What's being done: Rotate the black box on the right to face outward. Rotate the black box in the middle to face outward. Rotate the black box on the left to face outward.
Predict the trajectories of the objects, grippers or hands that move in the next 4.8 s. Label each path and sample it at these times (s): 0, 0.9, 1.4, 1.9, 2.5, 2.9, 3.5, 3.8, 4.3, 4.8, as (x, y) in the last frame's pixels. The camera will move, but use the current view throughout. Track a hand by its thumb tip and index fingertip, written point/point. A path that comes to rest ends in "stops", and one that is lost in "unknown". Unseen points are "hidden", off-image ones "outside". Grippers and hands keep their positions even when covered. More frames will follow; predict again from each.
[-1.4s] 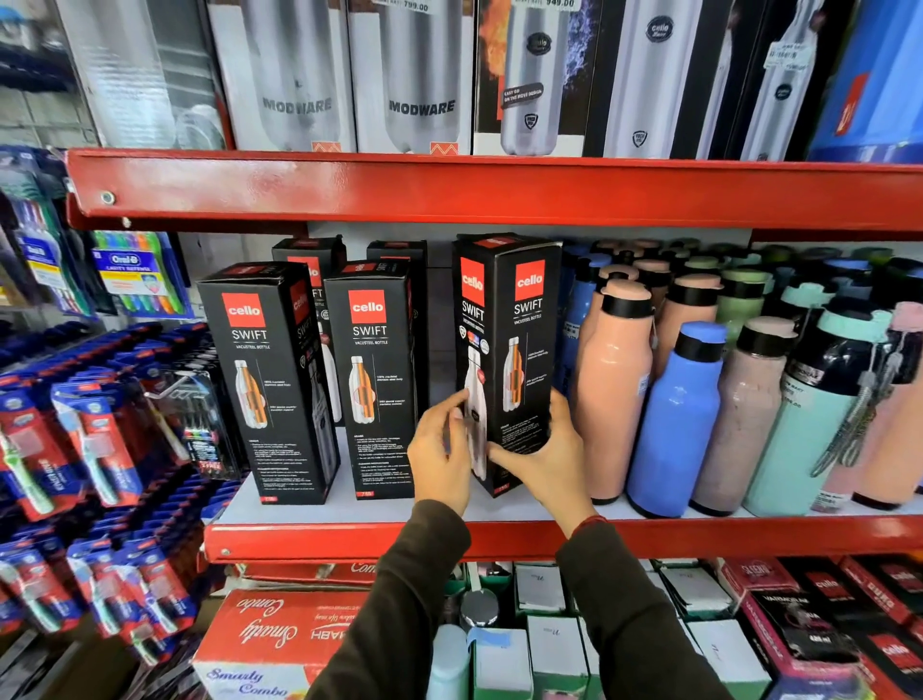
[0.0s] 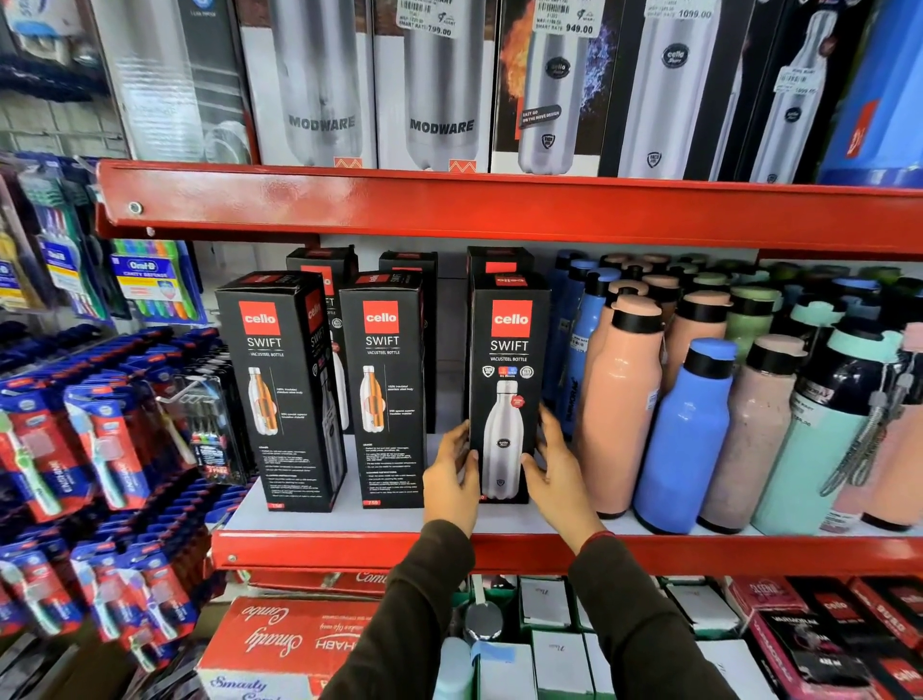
left hand: (472, 457)/(469, 425) (460, 461)/(457, 428) (361, 450)/(347, 419) (359, 449)/(360, 427) (341, 448)/(357, 423) (359, 455)/(354, 431) (368, 466)/(363, 445) (369, 466)/(364, 445) (313, 466)/(317, 441) (256, 454)/(260, 436)
right hand: (524, 459)/(533, 399) (532, 463)/(535, 442) (421, 450)/(430, 414) (398, 474)/(416, 413) (373, 466)/(426, 403) (384, 466)/(436, 394) (416, 464)/(430, 410) (419, 464)/(431, 412) (378, 464)/(378, 450) (320, 459)/(327, 428)

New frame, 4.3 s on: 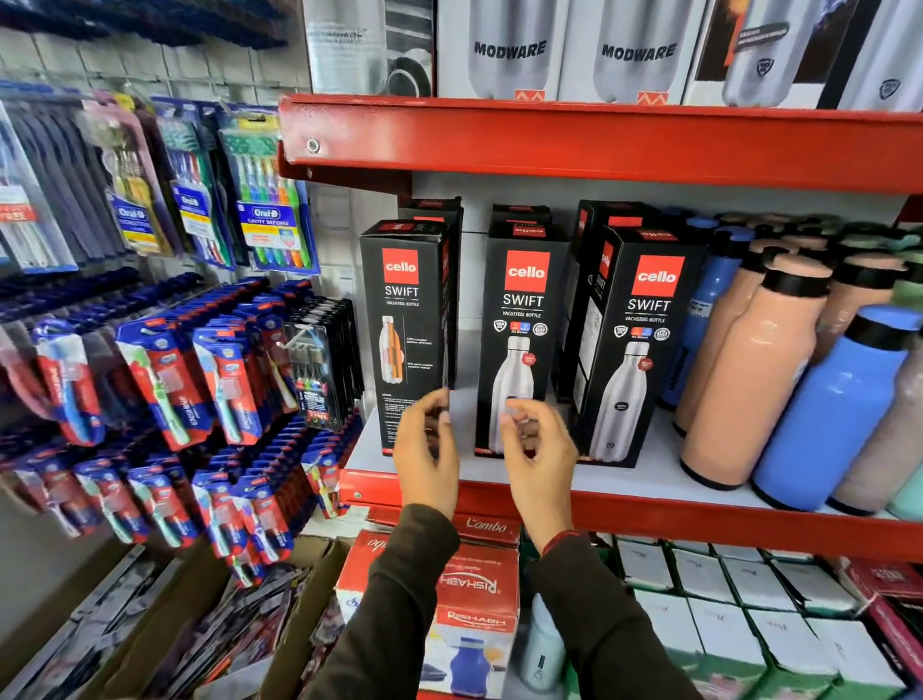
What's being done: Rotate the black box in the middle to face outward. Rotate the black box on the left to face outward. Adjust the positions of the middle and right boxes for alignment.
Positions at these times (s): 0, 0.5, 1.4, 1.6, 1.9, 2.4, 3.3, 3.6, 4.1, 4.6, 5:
black Cello Swift bottle box: (408, 339) (414, 343) (407, 331) (394, 334) (387, 331) (409, 334) (406, 347) (402, 349) stops
left hand: (443, 415)/(446, 391) (379, 401)/(378, 385) (368, 390)/(372, 367) (364, 392)/(371, 375) (370, 394)/(373, 379) (381, 396)/(380, 379) (370, 421)/(367, 403) (366, 425)/(362, 408) (431, 433)/(424, 399) (482, 398)/(471, 383) (476, 407)/(471, 399)
right hand: (506, 417)/(507, 404) (440, 410)/(444, 380) (383, 412)/(424, 356) (390, 413)/(440, 344) (412, 406)/(429, 353) (427, 409)/(442, 359) (427, 424)/(441, 398) (426, 428)/(438, 399) (505, 418)/(525, 388) (534, 408)/(547, 392) (536, 421)/(540, 403)

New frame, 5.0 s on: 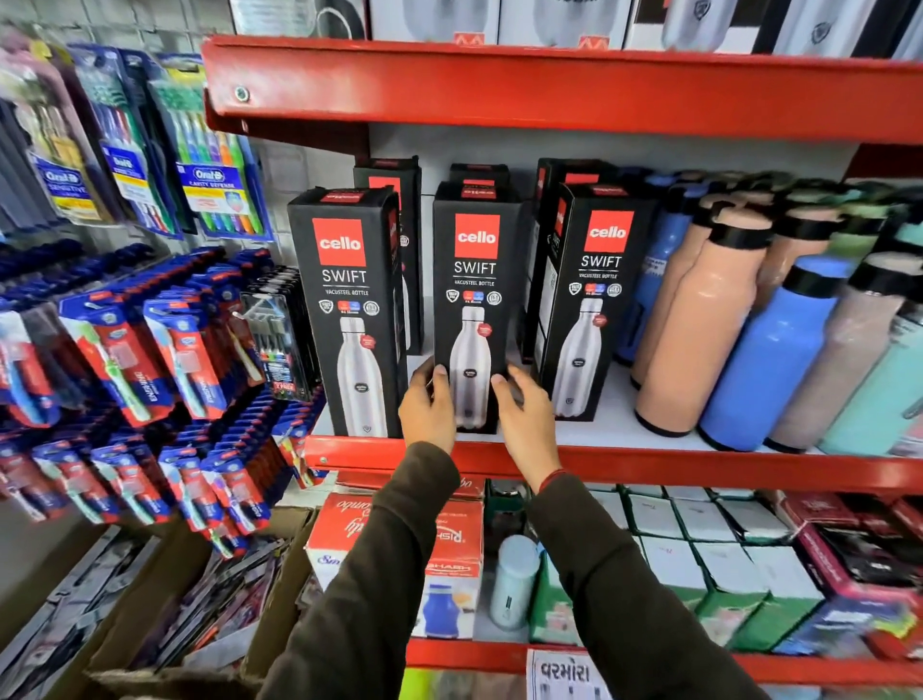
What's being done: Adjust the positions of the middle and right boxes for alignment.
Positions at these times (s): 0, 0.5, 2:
left hand: (437, 369)/(434, 361) (436, 387)/(429, 375) (552, 363)/(544, 358)
right hand: (496, 380)/(501, 362) (498, 397)/(501, 376) (607, 373)/(608, 358)

